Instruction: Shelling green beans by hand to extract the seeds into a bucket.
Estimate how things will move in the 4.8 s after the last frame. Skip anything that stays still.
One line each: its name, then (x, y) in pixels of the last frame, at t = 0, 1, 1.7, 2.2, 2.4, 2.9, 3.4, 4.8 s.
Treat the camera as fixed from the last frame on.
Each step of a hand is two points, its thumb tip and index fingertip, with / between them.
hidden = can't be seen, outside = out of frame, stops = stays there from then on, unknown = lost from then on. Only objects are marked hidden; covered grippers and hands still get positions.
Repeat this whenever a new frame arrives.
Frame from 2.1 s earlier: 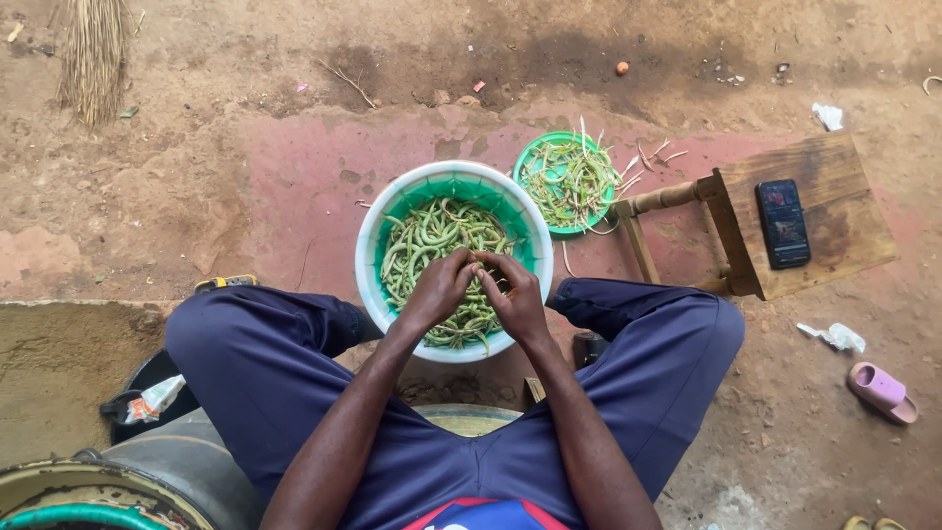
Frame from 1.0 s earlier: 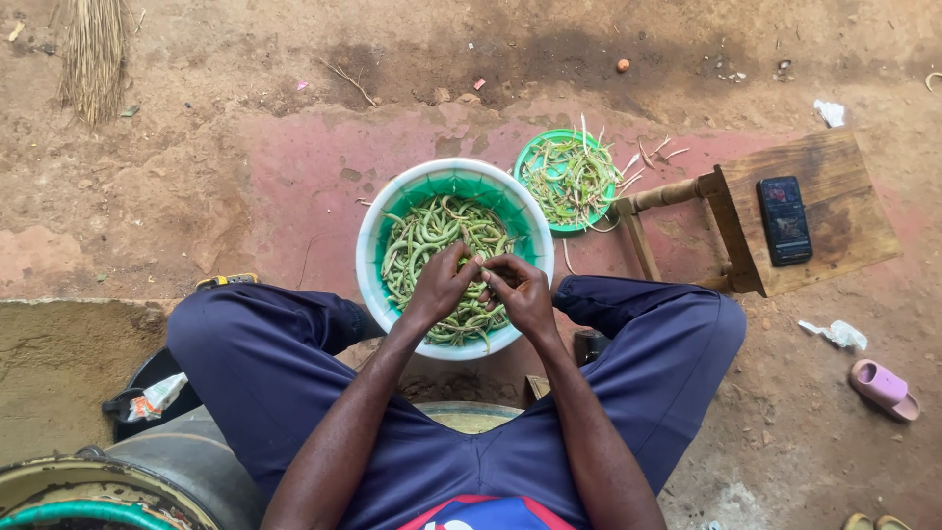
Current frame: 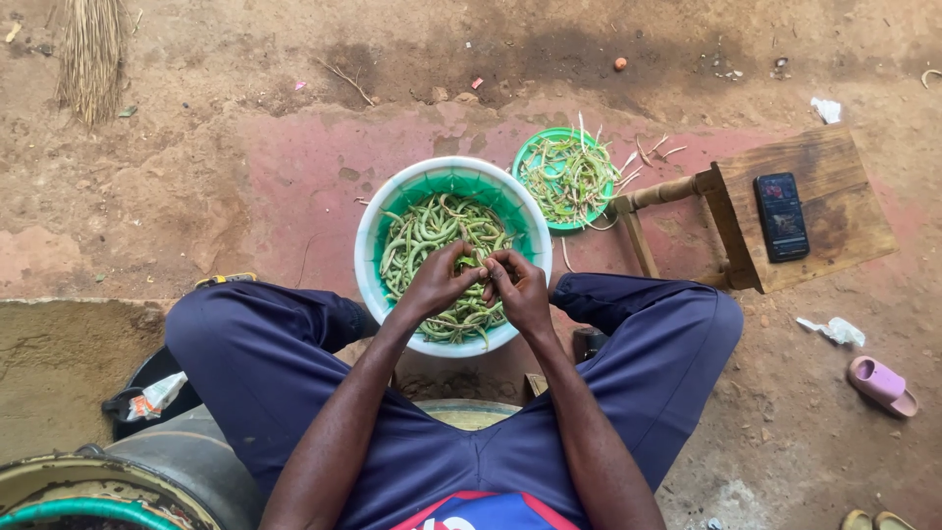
right hand: (488, 261)/(483, 263) (494, 260)/(492, 260) (489, 264)/(489, 256) (492, 262)/(492, 258) (492, 263)/(490, 260) (497, 264)/(492, 259) (498, 261)/(499, 246) (486, 261)/(486, 254)

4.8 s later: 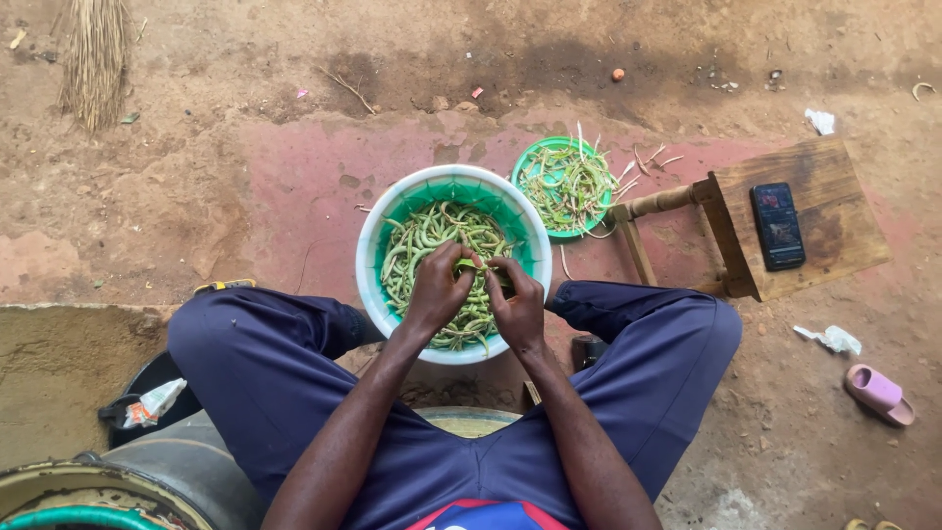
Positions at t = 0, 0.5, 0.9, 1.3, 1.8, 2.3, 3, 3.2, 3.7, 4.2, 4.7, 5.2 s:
green bean pod: (474, 265) (481, 266) (488, 267) (492, 275) (490, 275) (502, 261) (487, 271) (487, 268) (483, 270) (483, 276) (485, 265) (471, 250)
right hand: (488, 268)/(488, 261) (496, 268)/(492, 261) (487, 270)/(486, 257) (492, 275)/(490, 270) (495, 268)/(493, 265) (519, 261)/(512, 257) (479, 283)/(488, 272) (487, 276)/(491, 268) (485, 275)/(485, 270) (490, 266)/(488, 277) (481, 272)/(482, 270) (490, 269)/(513, 243)

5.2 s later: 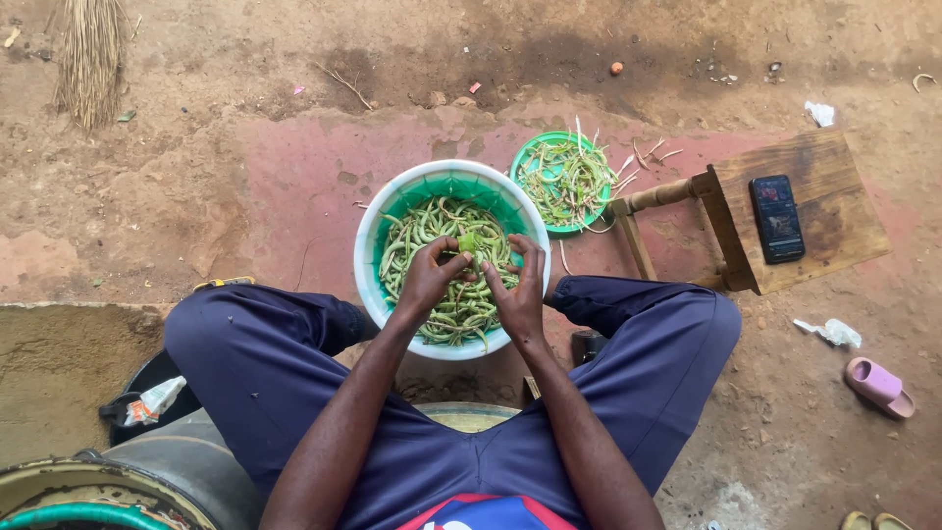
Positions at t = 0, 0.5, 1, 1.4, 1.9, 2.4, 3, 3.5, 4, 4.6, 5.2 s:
green bean pod: (468, 244) (471, 254) (472, 255) (477, 259) (474, 255) (475, 254) (481, 261) (477, 254) (470, 264) (599, 166) hidden
left hand: (468, 256)/(468, 254) (472, 252)/(478, 254) (478, 252)/(482, 254) (480, 258)/(486, 260) (491, 263)/(482, 255) (481, 263)/(477, 249) (484, 271)/(482, 253) (478, 257)/(477, 264) (478, 276)/(465, 273) (434, 240)/(433, 235) (442, 275)/(437, 266)
right hand: (487, 263)/(510, 237) (487, 267)/(484, 256) (484, 270)/(484, 252) (493, 267)/(489, 259) (491, 266)/(491, 260) (498, 263)/(490, 255) (498, 270)/(489, 262) (491, 266)/(488, 259) (481, 280)/(481, 269) (611, 170)/(629, 153) (488, 255)/(497, 222)

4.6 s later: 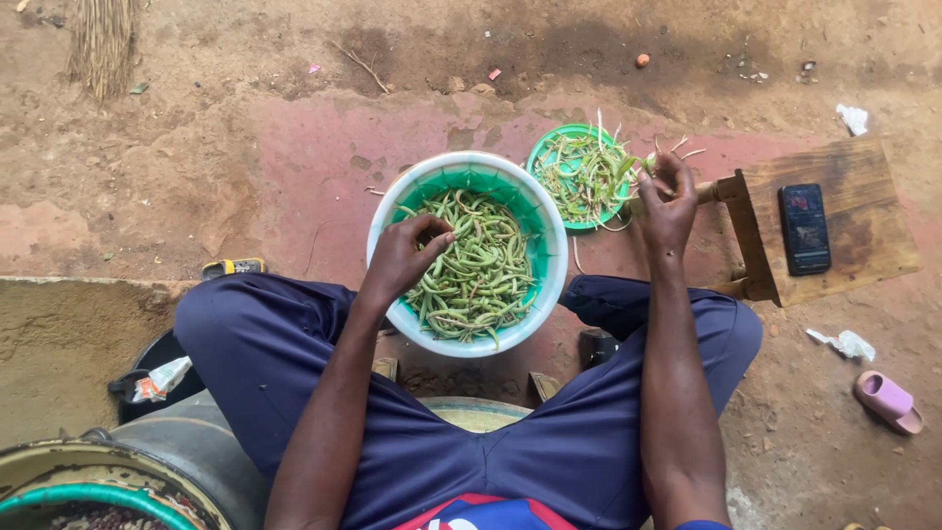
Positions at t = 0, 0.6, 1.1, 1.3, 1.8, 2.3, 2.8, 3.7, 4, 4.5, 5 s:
green bean pod: hidden hidden hidden hidden (489, 264) (494, 259) (490, 270) (494, 276) (497, 282) (493, 275) (497, 262)
left hand: (453, 236)/(452, 231) (456, 269)/(451, 259) (418, 218)/(419, 198) (413, 222)/(418, 213) (411, 207)/(419, 194) (485, 248)/(486, 221) (492, 254)/(498, 242) (495, 266)/(492, 264) (491, 268)/(490, 265) (488, 263)/(486, 269) (494, 264)/(490, 277)
right hand: (640, 172)/(660, 155) (504, 251)/(515, 218) (463, 299)/(458, 287) (461, 304)/(458, 289) (477, 271)/(477, 248) (494, 270)/(475, 271) (490, 268)/(475, 272) (495, 276)/(493, 292) (494, 274)/(487, 284) (496, 276)/(487, 282) (502, 259)/(497, 261)

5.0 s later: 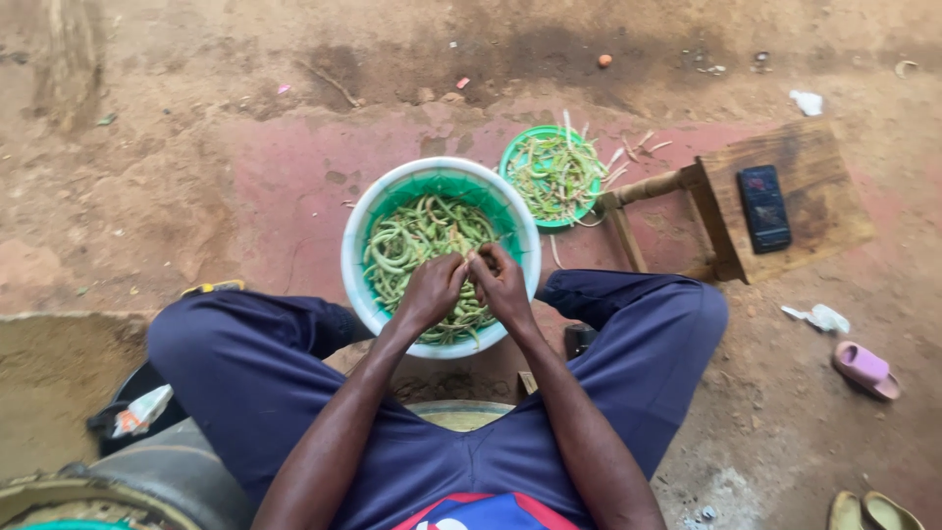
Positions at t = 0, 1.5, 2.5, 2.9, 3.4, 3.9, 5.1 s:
left hand: (465, 262)/(463, 276) (458, 261)/(455, 272) (456, 258)/(460, 258) (462, 258)/(464, 265) (457, 257)/(463, 262) (441, 258)/(447, 260) (442, 247)/(441, 242)

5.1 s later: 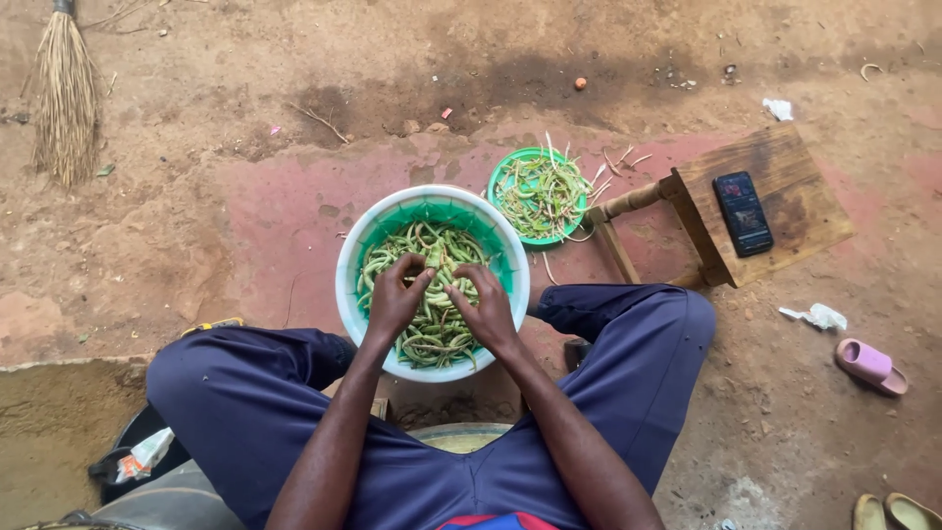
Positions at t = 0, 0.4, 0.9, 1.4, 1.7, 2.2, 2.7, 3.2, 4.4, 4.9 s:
green bean pod: (442, 281) (445, 285) (438, 285) (441, 278) (446, 278) (443, 280) (446, 278) (449, 277) (425, 266) (428, 261)
left hand: (430, 271)/(429, 266) (444, 273)/(443, 270) (428, 265)/(435, 276) (443, 278)/(440, 273) (446, 283)/(443, 276) (441, 279)/(440, 271) (442, 279)/(443, 272) (442, 284)/(445, 276) (422, 265)/(421, 258) (425, 263)/(424, 257)
right hand: (447, 286)/(451, 275) (445, 289)/(445, 286) (442, 286)/(439, 280) (445, 286)/(443, 287) (450, 292)/(450, 292) (449, 290)/(446, 285) (448, 289)/(443, 292) (447, 299)/(445, 290) (426, 286)/(422, 288) (426, 279)/(427, 287)

